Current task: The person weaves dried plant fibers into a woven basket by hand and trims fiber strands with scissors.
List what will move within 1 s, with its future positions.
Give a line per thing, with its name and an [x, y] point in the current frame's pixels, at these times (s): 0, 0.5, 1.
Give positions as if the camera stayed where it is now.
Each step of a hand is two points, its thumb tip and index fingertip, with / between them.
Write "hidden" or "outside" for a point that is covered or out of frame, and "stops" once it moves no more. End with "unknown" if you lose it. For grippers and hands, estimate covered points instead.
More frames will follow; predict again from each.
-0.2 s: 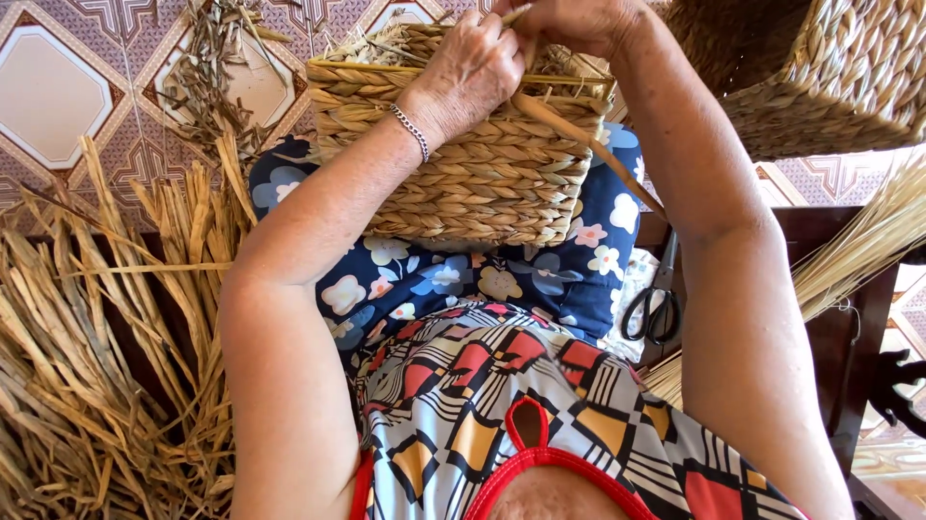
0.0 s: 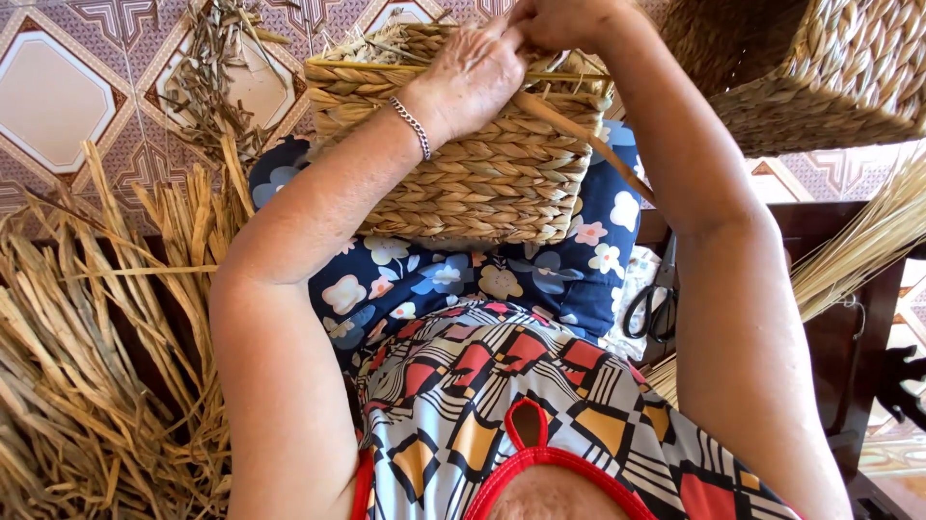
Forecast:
dried tan fiber strand: [529, 32] [563, 67] hidden
left hand: [485, 70]/[487, 72] [543, 71]/[538, 78] [542, 76]/[542, 64]
right hand: [516, 40]/[507, 32] [560, 17]/[560, 15] unknown

